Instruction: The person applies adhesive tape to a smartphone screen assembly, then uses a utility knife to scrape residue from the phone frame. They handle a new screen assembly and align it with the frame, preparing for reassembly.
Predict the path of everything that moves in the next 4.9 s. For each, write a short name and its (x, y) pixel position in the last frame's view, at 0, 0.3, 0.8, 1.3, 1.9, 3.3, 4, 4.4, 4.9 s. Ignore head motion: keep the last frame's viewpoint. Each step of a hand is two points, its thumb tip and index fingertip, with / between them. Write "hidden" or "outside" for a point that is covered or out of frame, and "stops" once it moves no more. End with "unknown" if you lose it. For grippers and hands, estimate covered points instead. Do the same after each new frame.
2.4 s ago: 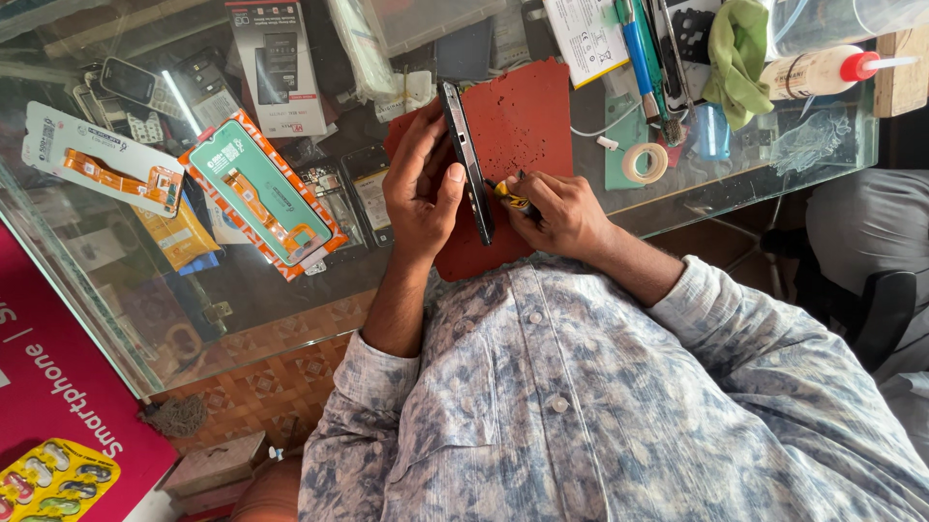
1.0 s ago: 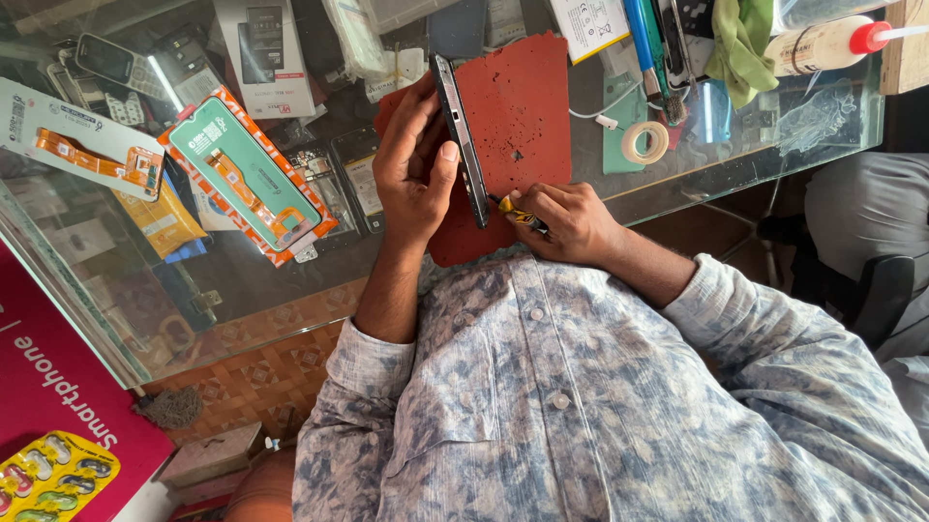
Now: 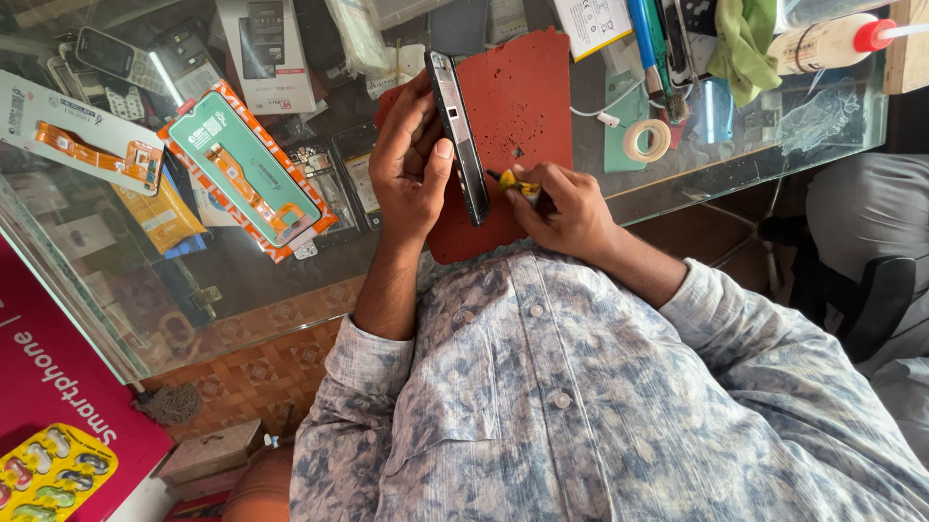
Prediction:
black smartphone frame: (457, 138) (457, 139) (457, 140) (444, 146) (418, 138) (390, 104) (407, 108) stops
yellow glue tube with black nozzle: (524, 187) (514, 176) (517, 187) (533, 173) (571, 209) (586, 109) (512, 155) stops
left hand: (443, 141)/(429, 91) (442, 143)/(429, 92) (442, 144)/(430, 92) (419, 148)/(416, 123) (362, 154)/(399, 130) (371, 150)/(378, 135) (389, 160)/(392, 143) stops
right hand: (513, 195)/(527, 184) (506, 186)/(516, 170) (508, 195)/(516, 179) (523, 178)/(533, 166) (565, 213)/(563, 198) (605, 100)/(596, 100) (502, 162)/(516, 151) stops

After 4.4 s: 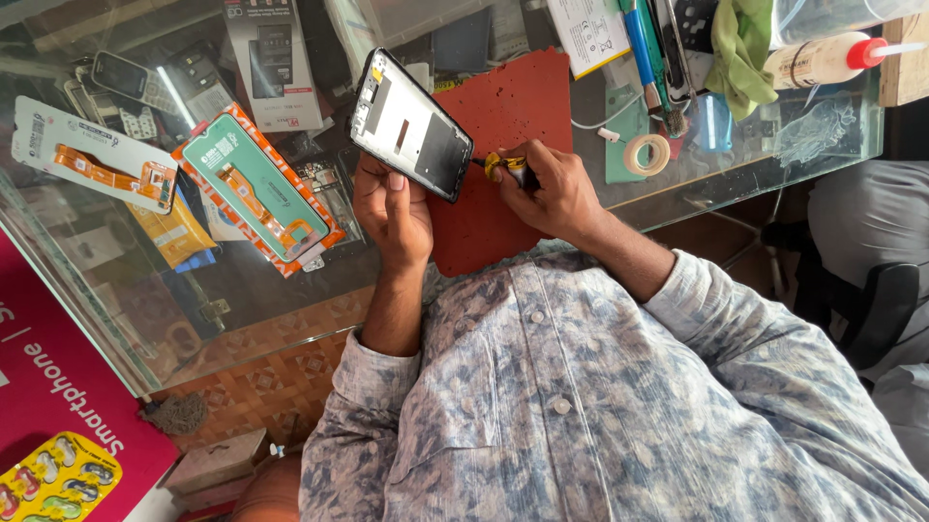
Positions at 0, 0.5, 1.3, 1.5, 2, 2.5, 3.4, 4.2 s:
black smartphone frame: (411, 126) (414, 128) (413, 129) (412, 128) (411, 130) (411, 132) (407, 133) (463, 157)
yellow glue tube with black nozzle: (511, 168) (513, 166) (513, 163) (514, 160) (514, 159) (515, 157) (737, 55) (502, 237)
left hand: (394, 176)/(400, 157) (396, 176)/(402, 160) (398, 178)/(403, 163) (397, 178)/(402, 162) (397, 179)/(403, 162) (397, 180)/(399, 157) (374, 162)/(392, 139) (526, 248)/(514, 176)
right hand: (500, 174)/(513, 162) (503, 169)/(516, 160) (503, 168)/(515, 155) (503, 167)/(514, 152) (503, 165)/(515, 152) (504, 163)/(516, 150) (765, 69)/(734, 69) (526, 247)/(515, 218)

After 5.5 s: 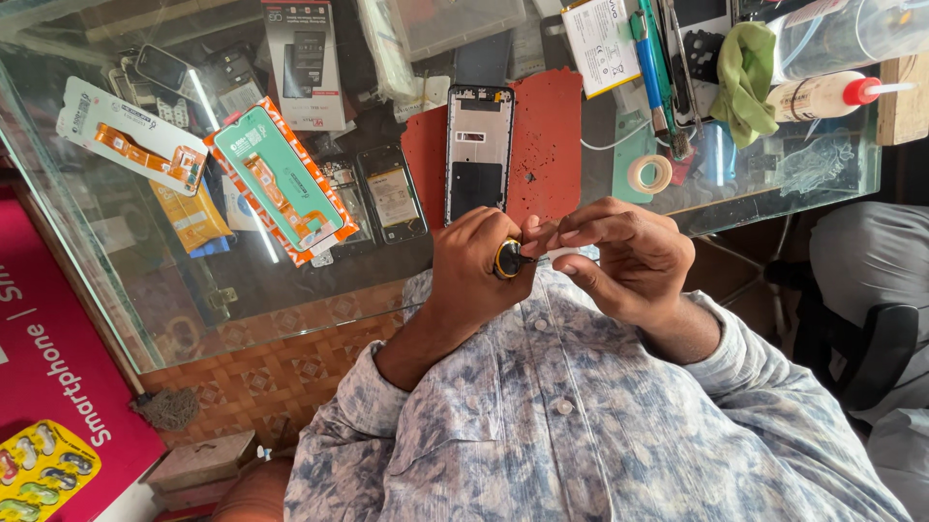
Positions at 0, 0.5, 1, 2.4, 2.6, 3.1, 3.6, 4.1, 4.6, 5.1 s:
yellow glue tube with black nozzle: (508, 260) (509, 258) (509, 259) (564, 165) hidden hidden hidden hidden hidden hidden
green-backed screen assembly: (279, 178) (279, 178) (279, 178) (279, 178) (269, 174) (275, 158) (256, 177) (375, 161) (536, 117) (584, 147)
left hand: (537, 243)/(511, 244) (539, 235)/(510, 243) (541, 229)/(511, 242) (569, 254)/(495, 156) (360, 181)/(248, 178) (335, 183)/(237, 194) (315, 193)/(236, 197) (402, 210)/(361, 153) (552, 171)/(524, 119) (575, 188)/(566, 129)
right hand: (561, 261)/(565, 241) (551, 264)/(560, 242) (559, 257)/(566, 237) (597, 179)/(604, 148) unknown

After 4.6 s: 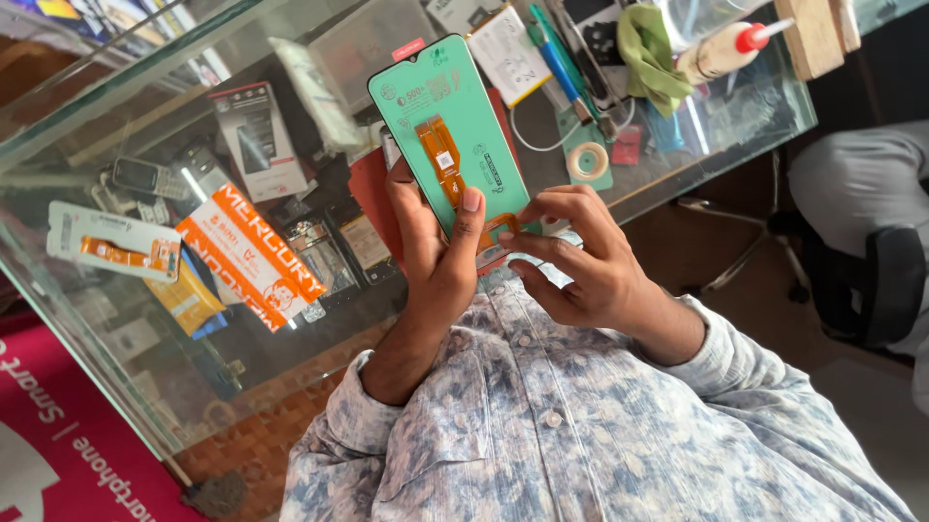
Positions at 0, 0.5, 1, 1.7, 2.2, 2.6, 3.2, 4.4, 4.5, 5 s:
black smartphone frame: (393, 157) (393, 157) (393, 157) (405, 187) (353, 161) (339, 140) (323, 121) (401, 158) stops
green-backed screen assembly: (453, 148) (516, 158) (517, 143) (489, 176) (509, 143) (525, 128) (466, 204) (420, 247) stops
left hand: (472, 197)/(437, 155) (494, 209)/(483, 153) (407, 244)/(393, 182) (363, 241)/(374, 210) (320, 270)/(313, 196) (391, 195)/(294, 176) (272, 184)/(325, 157) (351, 202)/(391, 172) (350, 202)/(390, 172) (337, 217)/(387, 175)
right hand: (510, 262)/(505, 237) (585, 202)/(558, 164) (585, 176)/(518, 139) (519, 173)/(476, 160) (579, 125)/(490, 130) (613, 118)/(523, 116) (477, 207)/(475, 163) (474, 133)/(468, 135) (477, 139)/(471, 136) (487, 169)/(502, 172)

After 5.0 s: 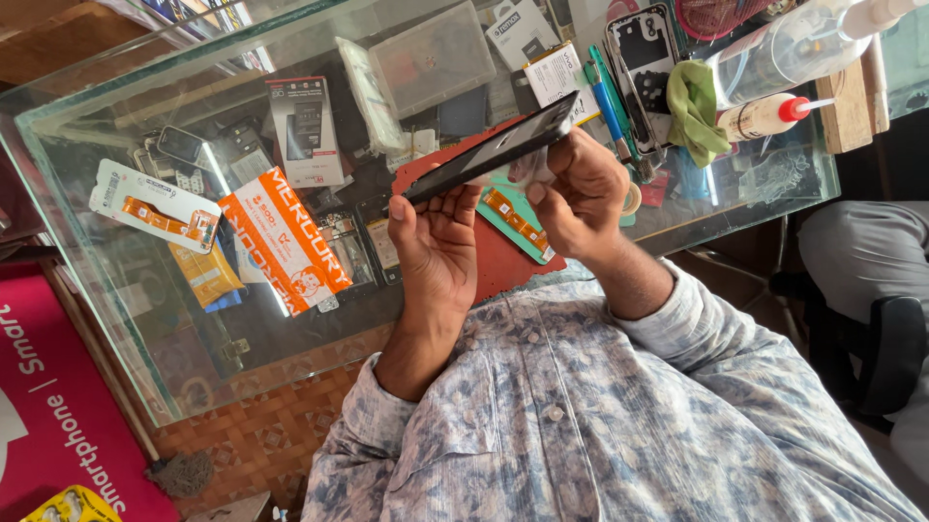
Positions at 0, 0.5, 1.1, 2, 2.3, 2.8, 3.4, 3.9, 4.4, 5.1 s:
black smartphone frame: (489, 149) (480, 150) (487, 147) (470, 168) (470, 188) (487, 200) (454, 197) (391, 222) (400, 245) (419, 269)
green-backed screen assembly: (514, 215) (514, 215) (514, 215) (514, 215) (514, 215) (514, 215) (514, 215) (525, 189) (513, 201) (545, 182)
left hand: (394, 203)/(442, 173) (396, 211)/(443, 167) (417, 212)/(436, 162) (386, 232)/(399, 169) (400, 263)/(369, 174) (410, 273)/(386, 177) (383, 273)/(362, 174) (354, 298)/(313, 214) (385, 319)/(313, 236) (393, 328)/(339, 236)
right hand: (540, 178)/(552, 182) (495, 202)/(492, 163) (490, 180)/(484, 175) (499, 222)/(496, 212) (554, 205)/(538, 165) (549, 199)/(544, 187) (541, 205)/(546, 155) (532, 263)/(566, 191) (525, 239)/(548, 207) (640, 201)/(606, 151)

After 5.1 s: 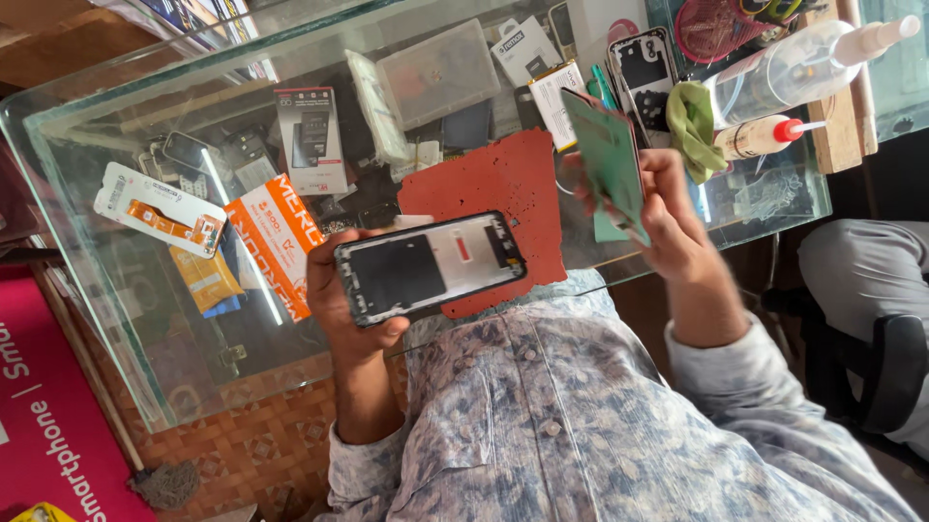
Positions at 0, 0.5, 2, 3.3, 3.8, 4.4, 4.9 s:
black smartphone frame: (430, 267) (480, 277) (512, 260) (508, 265) (513, 266) (517, 270) (523, 280)
green-backed screen assembly: (607, 164) (594, 236) (453, 252) (443, 263) (435, 271) (358, 343) (386, 350)
left hand: (404, 324)/(351, 232) (452, 329)/(407, 229) (498, 302)/(449, 197) (504, 294)/(458, 191) (513, 295)/(466, 191) (514, 321)/(467, 202) (524, 345)/(469, 216)
right hand: (651, 204)/(618, 156) (637, 309)/(613, 175) (579, 283)/(539, 178) (574, 296)/(537, 192) (573, 303)/(532, 200) (572, 334)/(520, 206) (579, 350)/(521, 247)

